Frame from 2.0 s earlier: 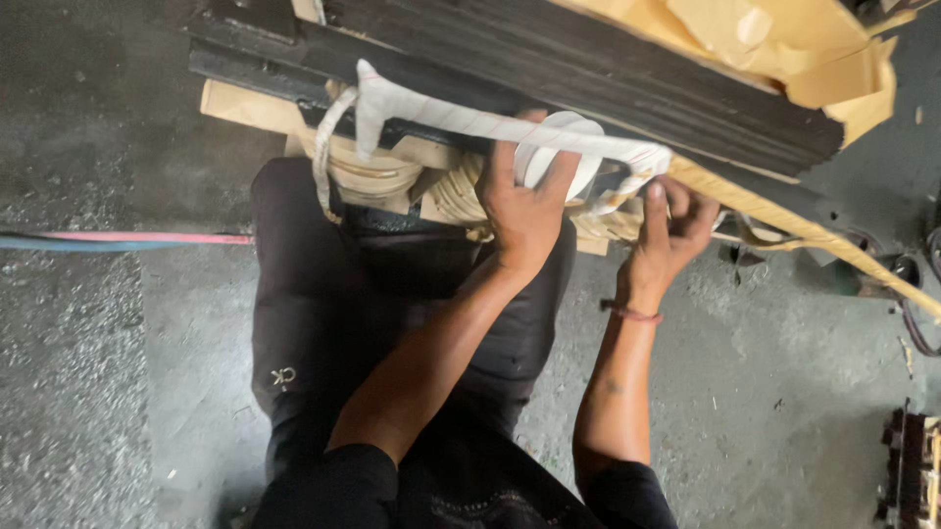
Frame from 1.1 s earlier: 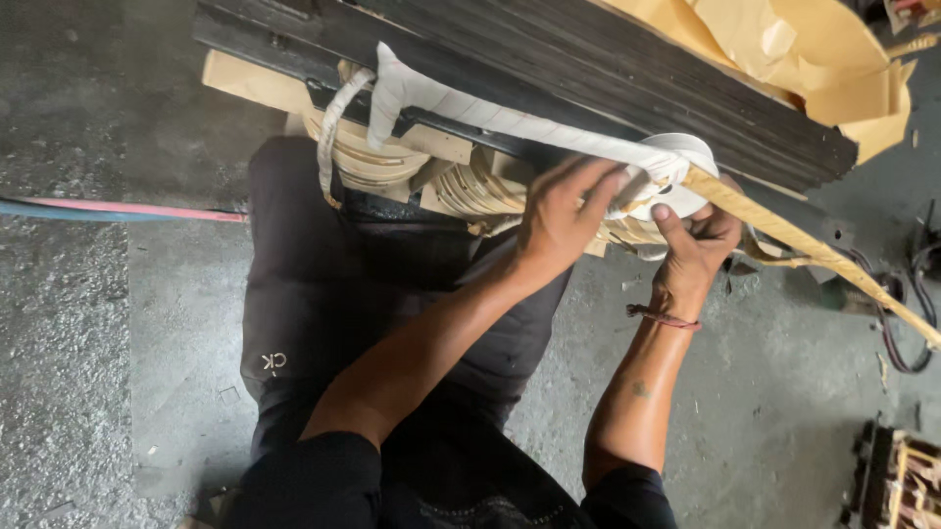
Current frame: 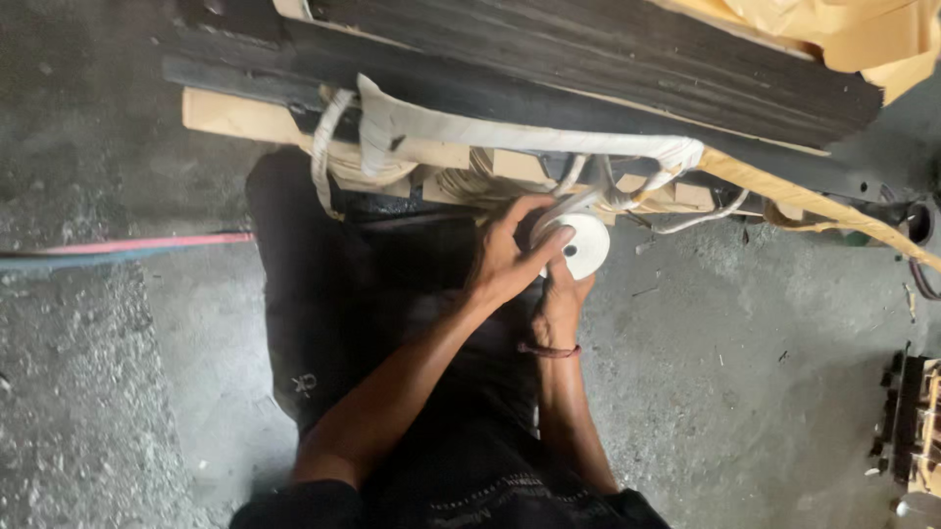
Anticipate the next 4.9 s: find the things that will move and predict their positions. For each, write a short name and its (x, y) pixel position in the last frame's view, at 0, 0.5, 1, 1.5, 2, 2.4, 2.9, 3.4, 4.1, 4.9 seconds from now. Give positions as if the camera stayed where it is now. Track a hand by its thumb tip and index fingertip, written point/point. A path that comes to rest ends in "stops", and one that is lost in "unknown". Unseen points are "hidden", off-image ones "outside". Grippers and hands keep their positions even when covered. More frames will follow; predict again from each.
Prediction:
white tape roll: (572, 245) (591, 218) (581, 188) (668, 154) (712, 129) (668, 234) (624, 242) (651, 173) (716, 178) (611, 250)
left hand: (569, 237)/(554, 207) (594, 206)/(600, 195) (605, 197)/(588, 166) (695, 146)/(660, 114) (696, 133)/(710, 81) (658, 236)/(651, 207) (642, 230)/(649, 211) (670, 183)/(640, 151) (658, 172)/(666, 131) (640, 260)/(635, 228)
right hand: (551, 247)/(571, 229) (587, 225)/(566, 205) (568, 215)/(558, 201) (701, 161)/(729, 114) (697, 166)/(746, 111) (649, 234)/(681, 216) (635, 251)/(613, 233) (706, 185)/(741, 169) (704, 204)/(747, 176) (625, 260)/(597, 243)

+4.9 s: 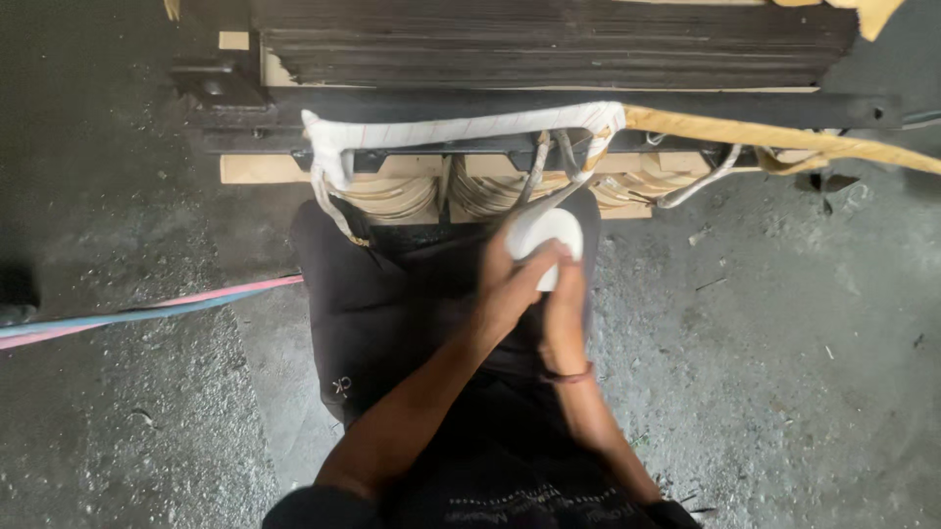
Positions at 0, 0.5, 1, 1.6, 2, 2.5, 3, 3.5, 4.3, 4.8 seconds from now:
white tape roll: (545, 244) (521, 145) (539, 120) (645, 205) (565, 229) (547, 128) (576, 113) (599, 106) (648, 187) (546, 209)
left hand: (559, 248)/(554, 217) (536, 146)/(500, 113) (538, 151)/(503, 88) (632, 180)/(641, 173) (571, 228)/(564, 198) (552, 130)/(522, 90) (548, 201)/(546, 182) (554, 146)/(543, 93) (639, 156)/(646, 158) (543, 209)/(551, 189)
right hand: (572, 252)/(549, 241) (560, 211)/(555, 222) (568, 143)/(588, 90) (640, 211)/(656, 188) (579, 252)/(596, 223) (600, 135)/(625, 93) (602, 131)/(630, 104) (616, 126)/(642, 118) (660, 195)/(649, 175) (553, 230)/(576, 201)

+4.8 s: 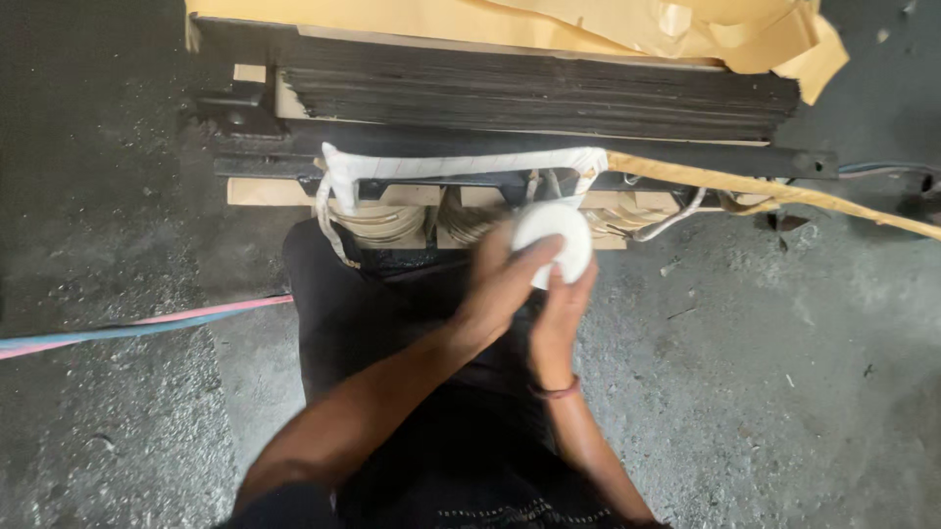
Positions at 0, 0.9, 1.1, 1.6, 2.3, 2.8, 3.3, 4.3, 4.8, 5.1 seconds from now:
white tape roll: (553, 242) (531, 177) (559, 158) (621, 140) (649, 195) (642, 208) (623, 233) (539, 191) (574, 184) (576, 171)
left hand: (553, 243)/(558, 224) (543, 202)/(499, 144) (547, 200)/(519, 127) (585, 177)/(582, 113) (582, 224)/(583, 194) (632, 237)/(629, 220) (631, 213)/(636, 237) (540, 205)/(516, 176) (574, 211)/(547, 140) (575, 216)/(562, 141)
right hand: (559, 261)/(578, 234) (595, 158)/(573, 147) (591, 158)/(577, 153) (629, 166)/(626, 160) (650, 217)/(658, 184) (648, 227)/(656, 204) (652, 237)/(620, 233) (539, 234)/(556, 197) (621, 200)/(644, 163) (606, 210)/(628, 142)

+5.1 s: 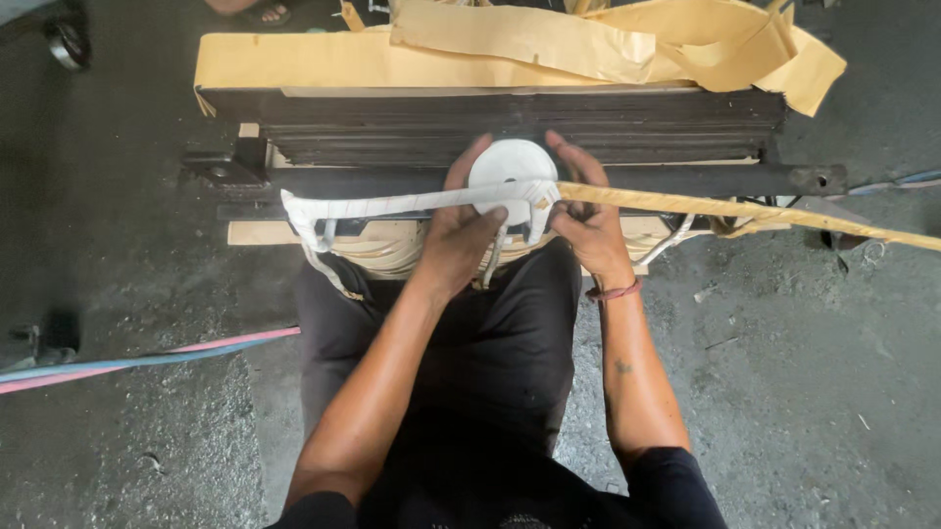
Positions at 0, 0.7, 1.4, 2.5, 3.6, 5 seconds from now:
white tape roll: (513, 179) (544, 166) (569, 189) (537, 213) hidden (494, 232)
left hand: (512, 223)/(496, 151) (526, 197)/(522, 130) (530, 204)/(545, 142) (512, 194)/(522, 192) (492, 178)/(468, 119) (483, 247)/(504, 226)
right hand: (551, 217)/(563, 149) (551, 210)/(567, 154) (555, 222)/(577, 205) (523, 218)/(579, 190) (463, 177)/(457, 94) (522, 223)/(508, 228)

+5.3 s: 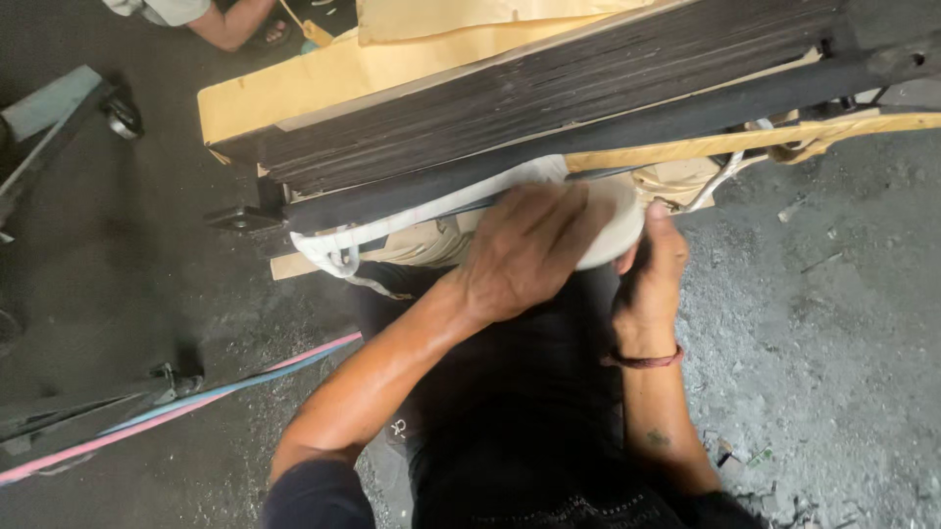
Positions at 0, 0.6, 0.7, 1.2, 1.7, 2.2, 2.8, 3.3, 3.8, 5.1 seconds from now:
white tape roll: (606, 223) (641, 129) (609, 176) (614, 212) (609, 211) (543, 250) (508, 221) (499, 177) (559, 137) (612, 204)
left hand: (580, 231)/(601, 198) (656, 145)/(647, 117) (662, 155)/(641, 149) (605, 180)/(598, 172) (587, 194)/(602, 192) (526, 226)/(550, 220) (462, 238)/(457, 241) (522, 157)/(509, 149) (599, 129)/(569, 88) (655, 154)/(637, 133)
right hand: (656, 212)/(626, 237) (636, 184)/(636, 184) (618, 181)/(630, 179) (594, 225)/(639, 191) (591, 228)/(643, 198) (522, 276)/(580, 224) (499, 241)/(555, 205) (486, 244)/(527, 200) (629, 191)/(650, 198) (612, 211)/(621, 174)

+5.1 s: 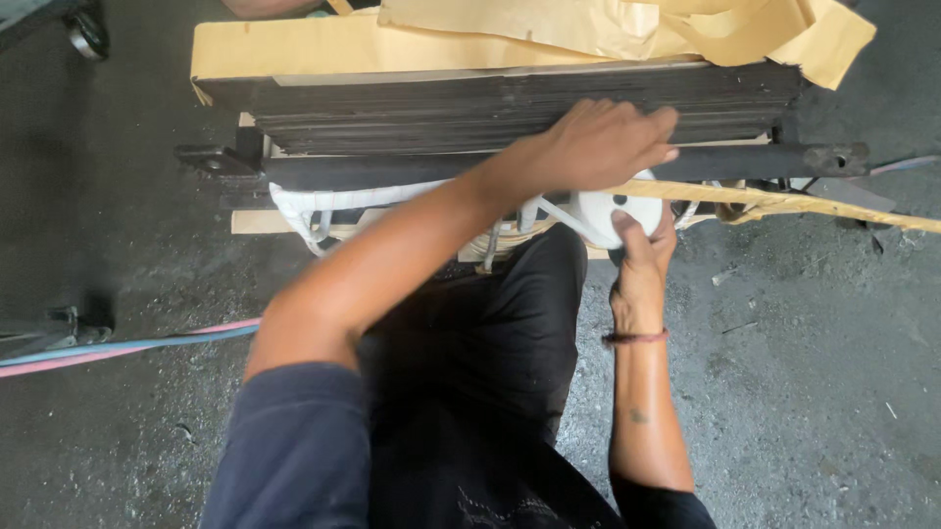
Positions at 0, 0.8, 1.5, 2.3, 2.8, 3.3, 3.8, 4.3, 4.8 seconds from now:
white tape roll: (619, 206) (596, 222) (545, 158) (507, 174) (504, 179) (516, 224) (502, 243) (557, 209) (589, 132)
left hand: (671, 163)/(658, 140) (574, 215)/(567, 208) (550, 125)/(557, 93) (537, 143)/(553, 124) (525, 128)/(520, 136) (490, 256)/(510, 207) (485, 261)/(503, 223) (565, 236)/(595, 200) (641, 140)/(641, 101)
right hand: (619, 212)/(634, 179) (632, 232)/(598, 235) (549, 236)/(544, 233) (535, 164)/(563, 133) (506, 209)/(468, 206) (514, 228)/(516, 232) (543, 205)/(526, 222) (607, 209)/(586, 214) (609, 183)/(647, 158)

